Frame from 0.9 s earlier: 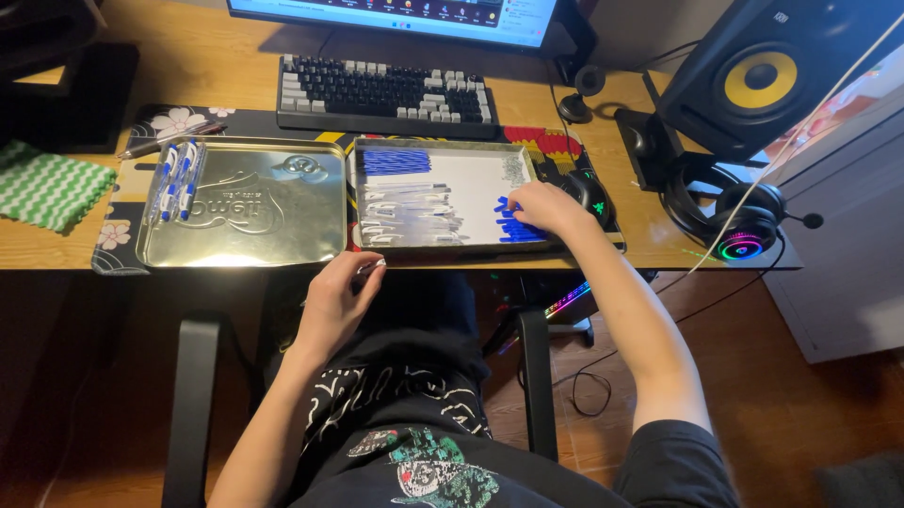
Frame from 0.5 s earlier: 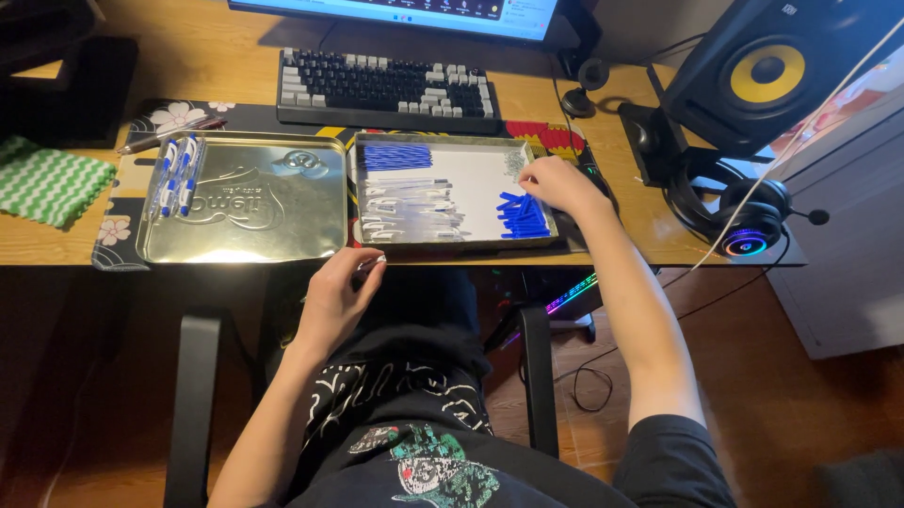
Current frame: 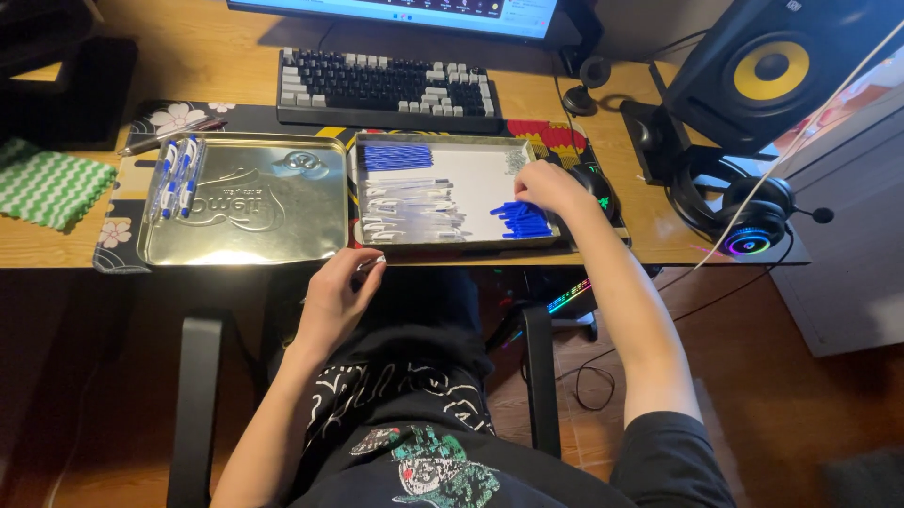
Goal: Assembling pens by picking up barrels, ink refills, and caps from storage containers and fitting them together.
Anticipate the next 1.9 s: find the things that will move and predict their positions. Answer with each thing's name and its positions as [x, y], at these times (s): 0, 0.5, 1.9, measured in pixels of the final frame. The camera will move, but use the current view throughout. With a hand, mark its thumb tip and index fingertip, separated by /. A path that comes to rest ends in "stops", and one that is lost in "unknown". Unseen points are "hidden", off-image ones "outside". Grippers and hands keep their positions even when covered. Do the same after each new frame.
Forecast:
clear pen barrel: [369, 265] [370, 267] [400, 285]
left hand: [385, 267]/[384, 256] [387, 268]/[386, 255] [415, 288]/[422, 275]
right hand: [514, 200]/[518, 205] [510, 199]/[511, 203] [434, 268]/[442, 257]

